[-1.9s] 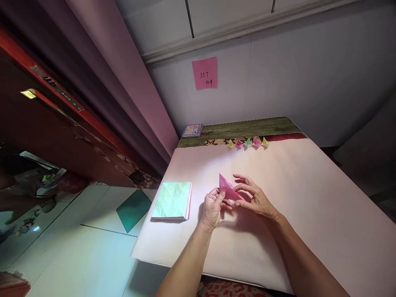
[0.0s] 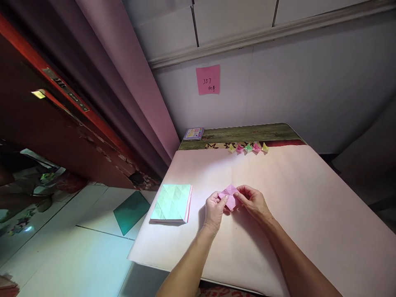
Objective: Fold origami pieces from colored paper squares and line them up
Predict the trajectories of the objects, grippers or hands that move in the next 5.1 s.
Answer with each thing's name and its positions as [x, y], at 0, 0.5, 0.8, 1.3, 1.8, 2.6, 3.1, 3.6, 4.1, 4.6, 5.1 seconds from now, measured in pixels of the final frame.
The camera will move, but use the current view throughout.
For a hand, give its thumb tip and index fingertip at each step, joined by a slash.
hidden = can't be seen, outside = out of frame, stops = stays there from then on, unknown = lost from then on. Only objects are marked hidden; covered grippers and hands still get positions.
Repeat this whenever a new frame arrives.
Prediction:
left hand: [229, 195]/[228, 198] [223, 196]/[223, 189] [224, 197]/[225, 190] [220, 198]/[223, 197] [222, 198]/[223, 191] [222, 200]/[230, 202] [224, 201]/[227, 199] [227, 204]/[224, 198] [222, 189]/[226, 192] [223, 197]/[223, 200] [224, 194]/[222, 193]
right hand: [235, 193]/[235, 194] [235, 193]/[235, 187] [236, 194]/[237, 188] [238, 196]/[234, 188] [234, 197]/[231, 190] [242, 199]/[237, 199] [236, 200]/[239, 195] [236, 202]/[240, 203] [237, 187]/[233, 189] [234, 194]/[236, 196] [234, 191]/[235, 191]

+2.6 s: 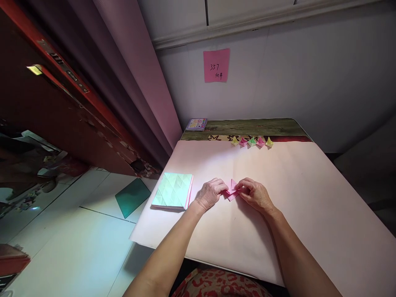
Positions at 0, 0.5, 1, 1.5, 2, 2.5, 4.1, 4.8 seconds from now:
pink origami paper: [231, 191] [231, 190] [231, 190] [231, 181] [228, 185] [226, 184] [226, 182] [238, 173]
left hand: [222, 191]/[230, 193] [224, 192]/[227, 191] [227, 195]/[224, 189] [222, 181]/[226, 183] [223, 188]/[223, 191] [223, 186]/[222, 185] [221, 190]/[218, 181] [229, 169]/[226, 173]
right hand: [242, 191]/[236, 191] [236, 192]/[239, 187] [235, 194]/[240, 194] [237, 179]/[234, 181] [234, 186]/[235, 188] [234, 183]/[236, 183] [230, 179]/[233, 178] [241, 171]/[244, 178]

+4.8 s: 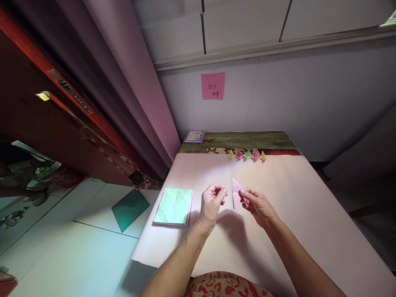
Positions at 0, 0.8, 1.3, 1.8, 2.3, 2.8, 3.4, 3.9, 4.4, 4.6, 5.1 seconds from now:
pink origami paper: [236, 192] [236, 195] [237, 194] [235, 189] [238, 196] [239, 201] [242, 204] [234, 199] [233, 193] [229, 200] [229, 205]
left hand: [228, 190]/[226, 192] [236, 192]/[232, 190] [239, 194]/[235, 193] [237, 193]/[236, 194] [236, 199]/[238, 201] [238, 202]/[237, 205] [238, 205]/[237, 210] [237, 197]/[230, 188] [232, 193]/[229, 192] [228, 194]/[232, 195] [229, 198]/[233, 197]
right hand: [239, 191]/[242, 196] [240, 194]/[241, 197] [240, 193]/[241, 197] [240, 193]/[240, 194] [242, 192]/[239, 198] [241, 197]/[242, 206] [245, 198]/[247, 209] [236, 198]/[236, 192] [234, 196]/[234, 197] [239, 191]/[238, 194] [236, 207]/[230, 207]

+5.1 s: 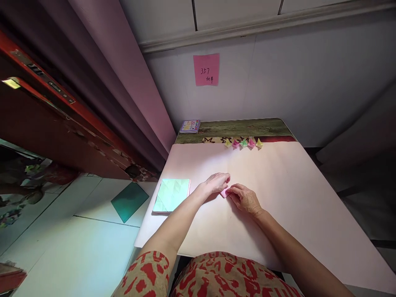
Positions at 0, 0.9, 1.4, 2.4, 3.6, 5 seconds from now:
pink origami paper: [225, 192] [224, 191] [223, 191] [225, 190] [224, 184] [224, 189]
left hand: [225, 186]/[229, 184] [221, 191]/[223, 194] [221, 186]/[221, 188] [222, 186]/[222, 182] [220, 185]/[222, 172] [221, 190]/[222, 193]
right hand: [232, 194]/[227, 194] [229, 191]/[229, 193] [229, 188]/[230, 190] [226, 188]/[230, 191] [230, 187]/[228, 187] [227, 190]/[230, 193]

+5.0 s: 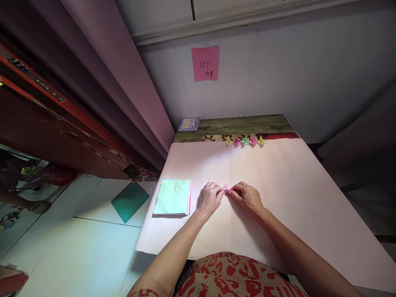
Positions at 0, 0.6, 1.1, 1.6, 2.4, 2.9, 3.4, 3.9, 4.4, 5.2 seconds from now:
pink origami paper: [226, 190] [226, 189] [225, 190] [224, 188] [228, 191] [230, 196] [232, 188] [236, 189] [234, 185] [236, 190]
left hand: [223, 191]/[224, 193] [224, 188]/[224, 190] [224, 187]/[224, 190] [220, 190]/[223, 191] [231, 188]/[230, 190] [230, 185]/[228, 193] [240, 194]/[233, 202] [236, 192]/[236, 189] [235, 186]/[236, 190] [240, 186]/[232, 180]
right hand: [229, 190]/[232, 193] [229, 189]/[232, 190] [230, 188]/[231, 190] [229, 190]/[228, 189] [229, 190]/[231, 185] [232, 190]/[234, 196] [236, 188]/[234, 188] [239, 185]/[237, 186] [239, 188]/[238, 186] [240, 190]/[238, 184]

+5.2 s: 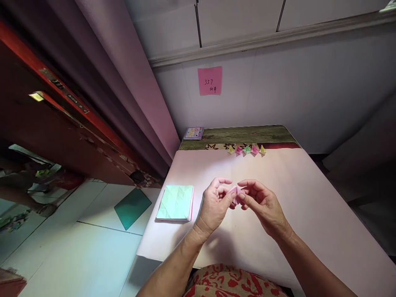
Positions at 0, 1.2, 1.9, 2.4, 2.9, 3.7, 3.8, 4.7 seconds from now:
pink origami paper: [236, 194] [236, 204] [241, 204] [240, 198] [240, 200] [239, 199] [238, 200] [236, 203]
left hand: [240, 190]/[232, 185] [239, 196]/[229, 193] [242, 207]/[238, 203] [241, 202]/[233, 191] [239, 203]/[237, 195] [242, 200]/[237, 200] [241, 200]/[235, 200] [235, 198]/[232, 200]
right hand: [240, 193]/[238, 188] [240, 204]/[236, 198] [244, 208]/[244, 205] [244, 206]/[245, 196] [245, 208]/[245, 198] [240, 202]/[241, 203] [240, 203]/[241, 204] [240, 203]/[237, 207]

